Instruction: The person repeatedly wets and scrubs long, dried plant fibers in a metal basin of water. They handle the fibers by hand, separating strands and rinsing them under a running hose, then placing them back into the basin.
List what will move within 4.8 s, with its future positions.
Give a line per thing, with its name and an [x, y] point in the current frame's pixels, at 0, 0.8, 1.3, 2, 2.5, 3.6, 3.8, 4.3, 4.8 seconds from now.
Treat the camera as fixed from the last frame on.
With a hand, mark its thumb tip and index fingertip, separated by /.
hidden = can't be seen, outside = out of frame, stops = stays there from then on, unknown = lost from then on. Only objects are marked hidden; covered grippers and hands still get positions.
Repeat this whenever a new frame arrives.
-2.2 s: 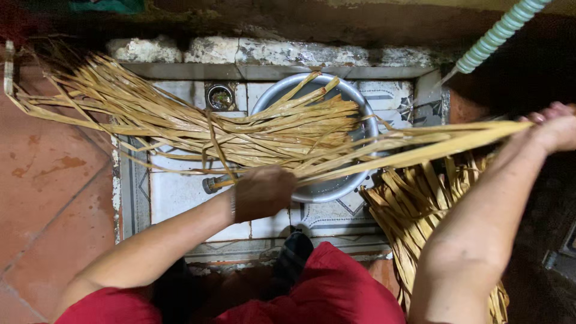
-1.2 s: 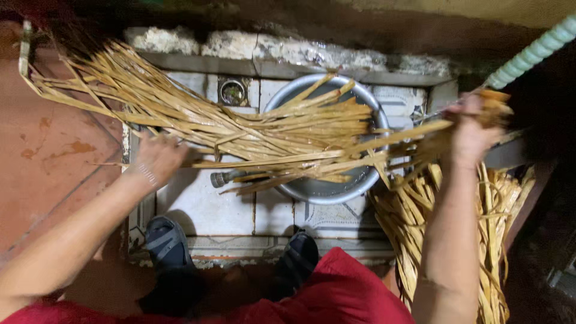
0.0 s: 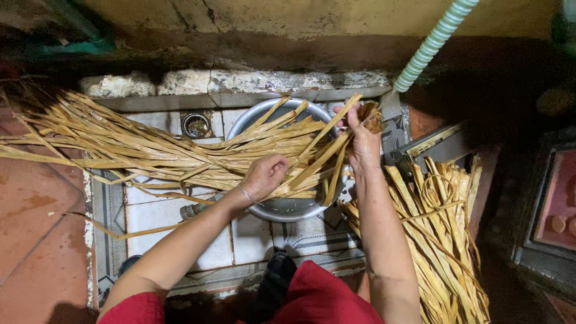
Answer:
thick bunch of tan plant fibers: [342, 144] [361, 144] [357, 137] [378, 141] [385, 151] [342, 153] [342, 150] [342, 146] [358, 145]
left hand: [285, 169]/[288, 163] [362, 116]/[357, 121] [359, 113]/[356, 129] [325, 178]/[319, 178] [272, 200]/[273, 198] [264, 138]/[261, 132] [271, 140]/[266, 138] [311, 150]/[309, 134] [360, 116]/[361, 120]
right hand: [350, 109]/[349, 103] [378, 111]/[375, 102] [374, 90]/[375, 91] [433, 96]/[431, 96] [465, 112]/[465, 111] [333, 127]/[340, 123] [334, 120]/[334, 121] [353, 117]/[364, 110] [374, 114]/[373, 108]

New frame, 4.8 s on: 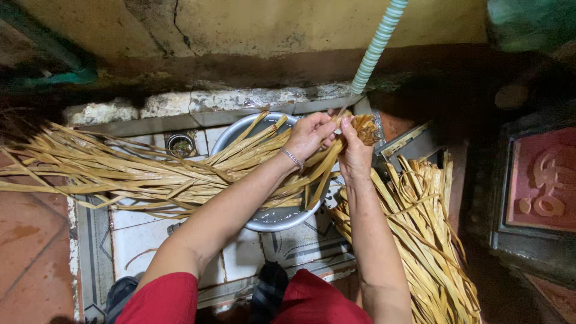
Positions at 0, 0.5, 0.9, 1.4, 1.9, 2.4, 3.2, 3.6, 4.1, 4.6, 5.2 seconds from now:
thick bunch of tan plant fibers: [335, 148] [329, 152] [340, 131] [346, 145] [368, 160] [364, 160] [411, 180] [275, 138] [269, 161] [263, 174] [267, 162]
left hand: [334, 123]/[336, 127] [334, 120]/[330, 134] [327, 143]/[323, 146] [307, 181]/[300, 177] [250, 221]/[248, 216] [183, 209]/[181, 201] [296, 211]/[294, 196] [201, 141]/[201, 133] [254, 179]/[261, 162] [249, 173]/[255, 162] [257, 181]/[259, 154]
right hand: [345, 119]/[344, 114] [343, 105]/[338, 104] [358, 94]/[356, 96] [406, 91]/[404, 95] [464, 115]/[461, 120] [495, 112]/[485, 111] [521, 177]/[513, 173] [334, 150]/[333, 153] [272, 178]/[268, 165] [280, 178]/[266, 161] [286, 194]/[281, 192]

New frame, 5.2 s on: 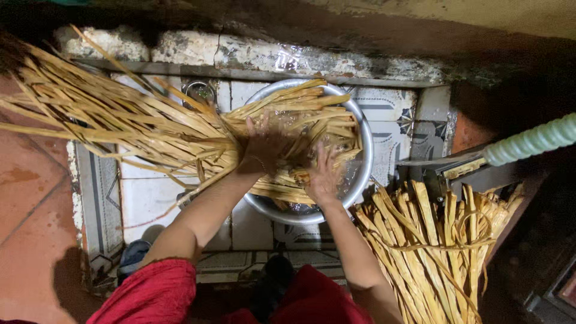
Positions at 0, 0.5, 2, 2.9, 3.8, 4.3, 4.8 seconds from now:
thick bunch of tan plant fibers: [301, 144] [308, 152] [473, 319] outside outside outside outside
large loose bundle of wet plant fibers: [184, 135] [189, 129] [190, 118] stops
left hand: [285, 163]/[294, 132] [264, 169]/[283, 145] [325, 194]/[334, 180] [387, 319]/[418, 308] [425, 313]/[417, 290] outside [381, 321]/[385, 301]
right hand: [315, 186]/[310, 183] [330, 163]/[323, 155] outside outside outside outside outside

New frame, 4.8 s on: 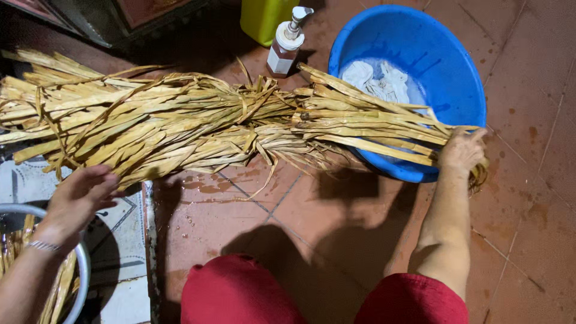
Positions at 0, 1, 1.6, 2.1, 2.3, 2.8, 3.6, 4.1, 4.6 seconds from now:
left hand: [113, 180]/[111, 171] outside [21, 266]/[23, 264] outside outside outside outside outside outside
right hand: [457, 139]/[465, 128] [116, 155]/[102, 152] [72, 231]/[75, 225] outside outside outside outside outside outside

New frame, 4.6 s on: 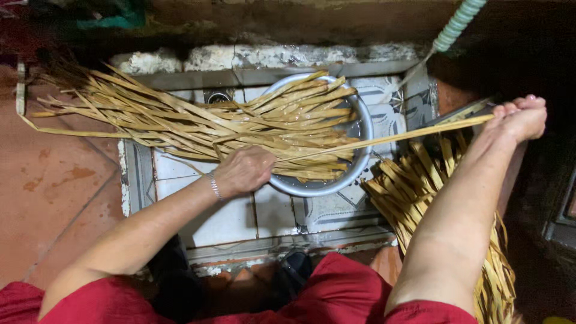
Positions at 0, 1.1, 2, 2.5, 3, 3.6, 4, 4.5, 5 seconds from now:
thin bunch of tan plant fibers: [369, 144] [343, 162] [343, 139] [362, 132] [386, 112] [365, 134] [363, 137] [357, 142] [355, 134]
left hand: [268, 167]/[264, 165] [278, 128]/[281, 124] [314, 133]/[309, 104] [401, 80]/[394, 89] [381, 121]/[373, 129] [309, 167]/[310, 157] [270, 174]/[265, 173] [219, 178]/[219, 173] [203, 166]/[210, 152]
right hand: [527, 98]/[532, 101] [394, 90]/[377, 98] [366, 85]/[376, 90] [404, 72]/[386, 65] [424, 61]/[425, 68] [465, 66]/[463, 69] [492, 79]/[488, 78] [524, 89]/[513, 89] [467, 58]/[448, 65]

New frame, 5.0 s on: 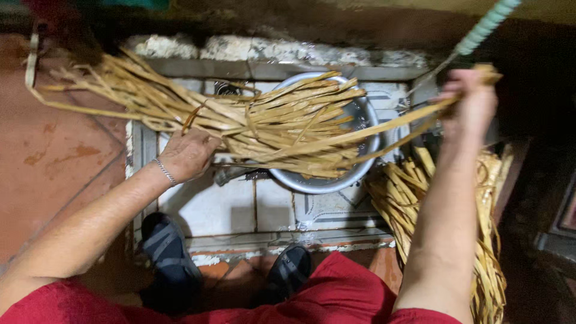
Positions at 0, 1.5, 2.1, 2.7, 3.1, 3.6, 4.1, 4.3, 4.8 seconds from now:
thin bunch of tan plant fibers: [364, 135] [362, 150] [356, 156] [370, 125] [387, 106] [381, 118] [390, 144] [394, 145] [385, 144]
right hand: [477, 71]/[457, 77] [413, 86]/[403, 86] [381, 98]/[372, 98] [420, 65]/[406, 61] [425, 59]/[423, 61] [457, 63]/[450, 67] [501, 109]/[498, 111] [509, 118]/[505, 117] [506, 106]/[492, 109]

